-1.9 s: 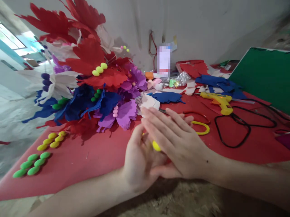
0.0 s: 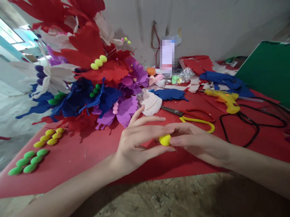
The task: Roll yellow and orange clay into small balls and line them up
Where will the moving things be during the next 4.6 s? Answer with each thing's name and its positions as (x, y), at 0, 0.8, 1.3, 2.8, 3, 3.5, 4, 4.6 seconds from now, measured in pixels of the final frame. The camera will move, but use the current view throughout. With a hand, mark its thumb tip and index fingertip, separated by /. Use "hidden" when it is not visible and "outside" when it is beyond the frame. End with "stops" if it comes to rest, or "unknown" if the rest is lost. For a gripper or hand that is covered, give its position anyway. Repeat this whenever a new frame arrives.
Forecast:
large yellow clay ball: (165, 140) (166, 141) (164, 141) (140, 137) hidden hidden hidden hidden
joined pair of small yellow clay balls: hidden hidden hidden (146, 134) (147, 133) (147, 134) (145, 132) (54, 137)
left hand: (175, 150)/(175, 134) (177, 153)/(174, 133) (178, 154)/(170, 127) (151, 140)/(145, 132) (153, 138)/(145, 132) (153, 137)/(146, 134) (152, 136)/(144, 133) (63, 138)/(57, 144)
right hand: (167, 145)/(164, 140) (164, 138)/(161, 147) (162, 141)/(159, 143) (159, 133)/(153, 128) (162, 132)/(155, 132) (156, 134)/(153, 134) (160, 129)/(156, 130) (158, 133)/(156, 135)

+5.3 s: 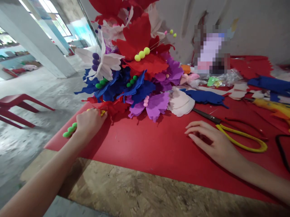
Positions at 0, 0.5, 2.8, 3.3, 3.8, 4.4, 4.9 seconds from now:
clear bag of orange clay: (186, 69) (186, 69) (186, 69) (186, 73) (196, 57) (205, 137) (215, 122)
left hand: (107, 112)/(98, 117) (108, 112)/(98, 117) (181, 166)/(183, 161) unknown

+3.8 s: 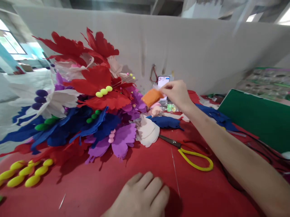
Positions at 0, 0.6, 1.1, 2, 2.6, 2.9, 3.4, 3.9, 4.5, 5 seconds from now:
clear bag of orange clay: (152, 97) (169, 181) (171, 165) (169, 168) (170, 165) (167, 158) (162, 160) (173, 172) (168, 162) (178, 177)
left hand: (164, 197)/(170, 185) (166, 180)/(170, 144) (187, 189)/(169, 189) (168, 180)/(168, 192) (167, 166)/(169, 188) (166, 164)/(167, 181) (168, 175)/(165, 199) (173, 180)/(165, 202) (160, 161)/(155, 179) (171, 174)/(175, 197)
right hand: (161, 91)/(159, 94) (169, 173)/(171, 176) (172, 185)/(180, 180) (168, 182)/(177, 181) (169, 168)/(176, 175) (169, 165)/(177, 176) (169, 169)/(175, 178) (179, 164)/(186, 181) (176, 158)/(182, 166) (166, 179)/(175, 173)

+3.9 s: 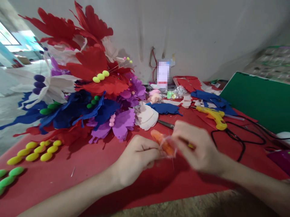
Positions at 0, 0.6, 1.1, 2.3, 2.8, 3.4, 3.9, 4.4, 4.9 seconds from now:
clear bag of orange clay: (164, 143) (160, 136) (169, 149) (172, 145) (171, 148) (174, 155) (171, 152) (170, 148) (167, 153)
orange clay lump: hidden hidden hidden hidden hidden hidden (162, 156) (145, 148) (154, 153)
left hand: (165, 152)/(156, 168) (154, 137)/(149, 152) (163, 147)/(166, 165) (160, 146)/(170, 141) (165, 151)/(171, 141) (175, 163)/(175, 148) (162, 154)/(164, 156) (134, 147)/(141, 145) (156, 159)/(162, 143)
right hand: (171, 139)/(176, 153) (168, 134)/(174, 142) (160, 154)/(168, 148) (174, 144)/(172, 150) (181, 151)/(177, 156) (174, 152)/(175, 159) (173, 149)/(175, 155) (170, 148)/(178, 153) (170, 154)/(173, 158)

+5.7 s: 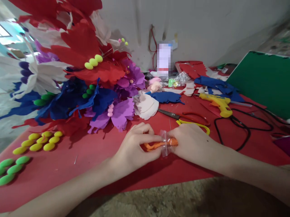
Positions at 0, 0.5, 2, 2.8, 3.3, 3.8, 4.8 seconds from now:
clear bag of orange clay: (169, 142) (176, 116) (166, 128) (167, 141) (164, 148) (164, 154) (168, 149)
orange clay lump: (152, 146) (131, 137) (136, 143) stops
left hand: (162, 145)/(167, 141) (136, 137)/(139, 137) (140, 125)/(148, 116) (156, 134)/(156, 124) (148, 133)/(161, 129) (158, 144)/(161, 137) (163, 150)/(165, 136)
right hand: (170, 142)/(173, 148) (169, 120)/(177, 125) (160, 144)/(159, 134) (157, 162)/(166, 154) (156, 165)/(169, 161) (159, 160)/(168, 166) (170, 147)/(176, 154)

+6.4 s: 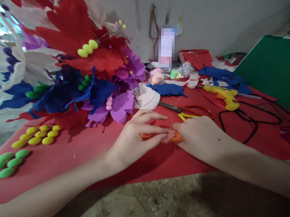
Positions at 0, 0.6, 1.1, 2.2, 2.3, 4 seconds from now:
clear bag of orange clay: (172, 136) (166, 125) (164, 130) (172, 124) (171, 126) (166, 130)
left hand: (164, 132)/(170, 135) (155, 126)/(161, 117) (165, 138)/(166, 128) (131, 130)/(143, 121) (139, 134)/(148, 123) (143, 123)/(151, 122)
right hand: (177, 135)/(180, 138) (173, 129)/(173, 128) (176, 129)/(171, 129) (184, 124)/(183, 126) (184, 126)/(182, 127) (172, 136)/(172, 144)

